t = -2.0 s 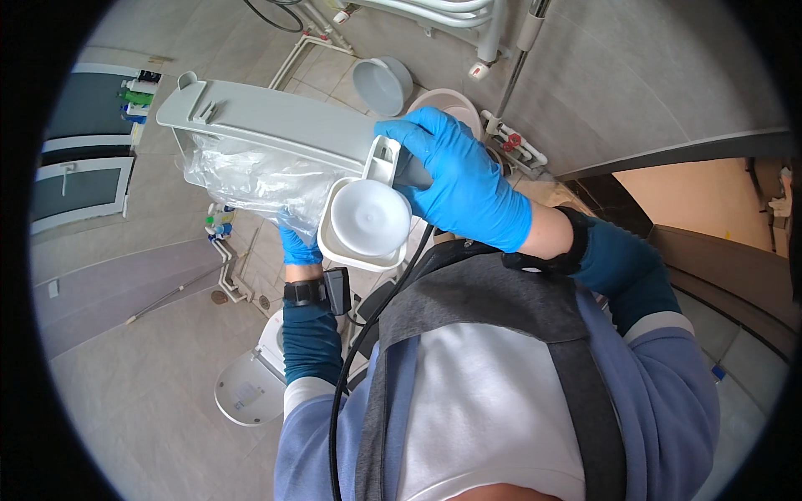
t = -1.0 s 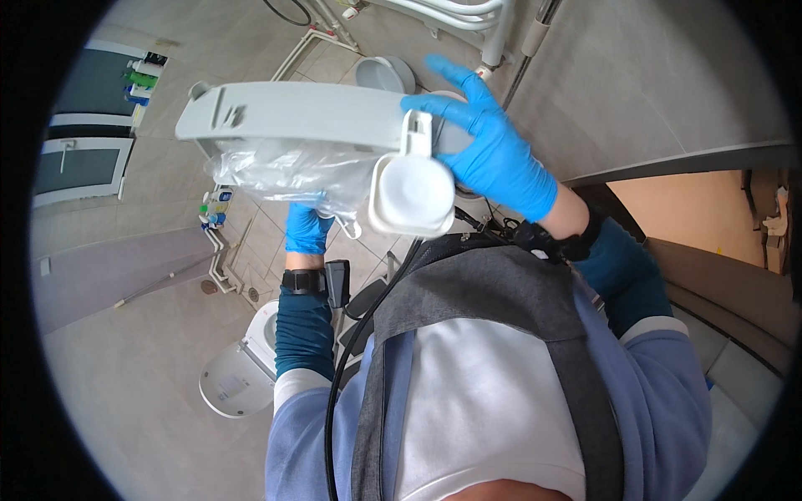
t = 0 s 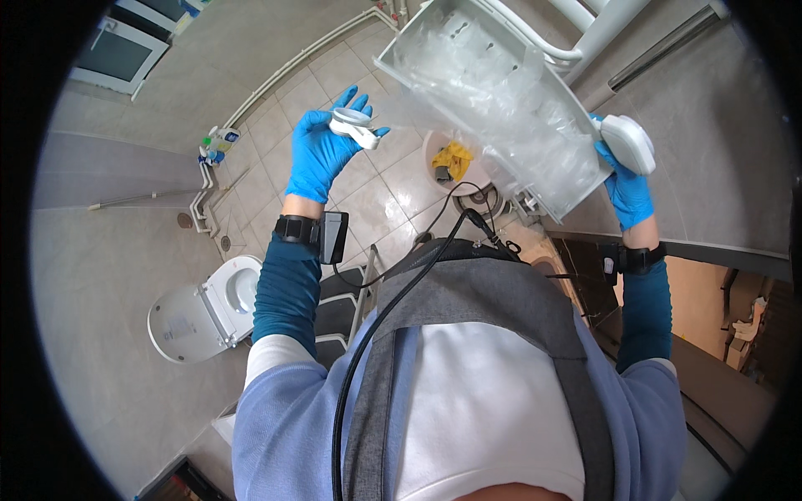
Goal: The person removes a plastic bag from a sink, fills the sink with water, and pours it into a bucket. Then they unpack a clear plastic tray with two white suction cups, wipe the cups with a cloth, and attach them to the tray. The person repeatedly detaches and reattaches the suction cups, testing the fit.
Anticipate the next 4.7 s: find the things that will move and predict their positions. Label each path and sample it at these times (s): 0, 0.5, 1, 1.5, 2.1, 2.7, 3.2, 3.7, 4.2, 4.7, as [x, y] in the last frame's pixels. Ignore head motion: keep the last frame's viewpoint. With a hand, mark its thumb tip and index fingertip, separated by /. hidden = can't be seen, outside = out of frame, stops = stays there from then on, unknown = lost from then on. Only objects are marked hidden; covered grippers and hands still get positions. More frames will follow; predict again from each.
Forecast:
white plastic shelf tray with plastic wrapping: [495, 103] [495, 153] [483, 178] [487, 166] [495, 162] [496, 158] [489, 159] [501, 149] [504, 139] [493, 136]
white square suction cup: [628, 144] [621, 190] [606, 231] [596, 231] [591, 240] [582, 226] [592, 219] [587, 220] [563, 236] [550, 236]
white square suction cup: [352, 124] [314, 81] [344, 86] [342, 48] [373, 73] [384, 65] [381, 61] [388, 118] [390, 138] [396, 151]
left hand: [324, 113]/[357, 90] [278, 63]/[329, 52] [315, 58]/[354, 52] [345, 67]/[348, 10] [393, 116]/[387, 22] [417, 66]/[391, 48] [422, 79]/[388, 46] [422, 141]/[399, 91] [413, 155]/[402, 102] [408, 169]/[406, 118]
right hand: [597, 148]/[606, 121] [598, 168]/[590, 142] [587, 204]/[583, 152] [587, 200]/[584, 148] [588, 209]/[591, 153] [587, 200]/[590, 148] [592, 195]/[593, 146] [594, 198]/[600, 146] [577, 200]/[590, 151] [567, 201]/[581, 155]

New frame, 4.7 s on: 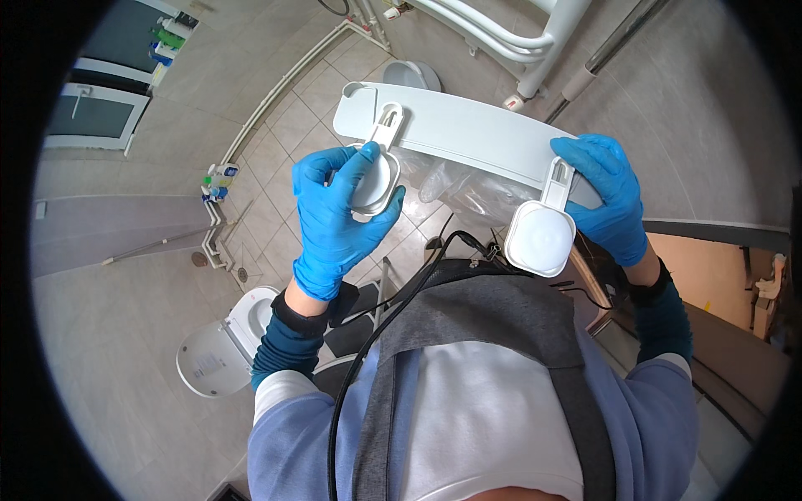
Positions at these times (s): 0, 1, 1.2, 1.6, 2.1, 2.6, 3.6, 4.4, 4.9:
white plastic shelf tray with plastic wrapping: [466, 145] [476, 148] [476, 157] [490, 157] [521, 163] [601, 204] [330, 149] [327, 99] [246, 52]
white square suction cup: [540, 238] [558, 231] [563, 232] [581, 239] [596, 241] [693, 277] [446, 82] [423, 23] outside
white square suction cup: [371, 180] [380, 176] [377, 183] [375, 181] [390, 152] [526, 70] [237, 116] [234, 80] [184, 43]
left hand: [388, 194]/[373, 148] [368, 203]/[382, 149] [370, 210]/[377, 159] [382, 164]/[400, 90] [414, 134]/[447, 82] [536, 80]/[584, 60] [236, 120]/[251, 91] [231, 85]/[248, 60] [185, 63]/[196, 50]
right hand: [555, 197]/[559, 149] [565, 196]/[576, 143] [568, 198]/[577, 148] [583, 198]/[593, 148] [604, 211]/[615, 162] [690, 256]/[702, 222] [457, 62]/[429, 54] [430, 22]/[402, 9] outside

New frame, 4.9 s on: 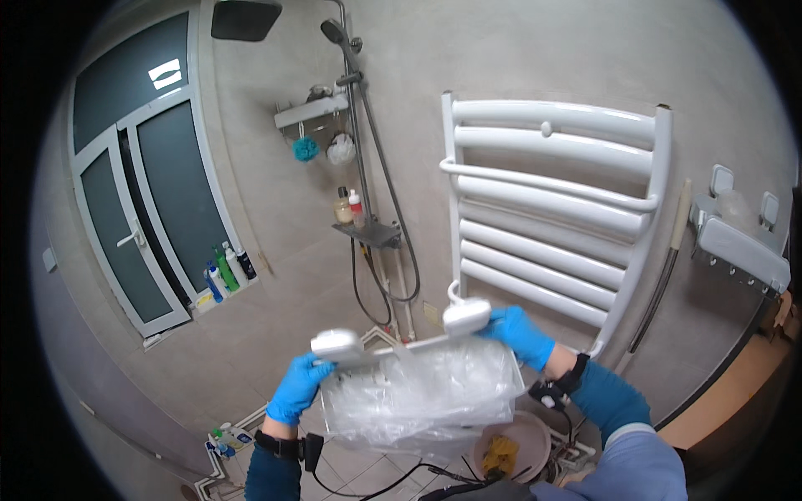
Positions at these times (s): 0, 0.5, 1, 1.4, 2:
white plastic shelf tray with plastic wrapping: [420, 388] [391, 305] [411, 289] [406, 299] [390, 288]
white square suction cup: [466, 316] [431, 227] [455, 224] [458, 245] [437, 236]
white square suction cup: [337, 344] [323, 249] [361, 227] [362, 242] [358, 231]
left hand: [331, 365]/[336, 354] [317, 273]/[327, 272] [346, 249]/[356, 253] [350, 259]/[358, 261] [339, 249]/[351, 250]
right hand: [472, 333]/[466, 321] [440, 250]/[435, 252] [464, 246]/[460, 254] [461, 263]/[455, 266] [443, 255]/[442, 258]

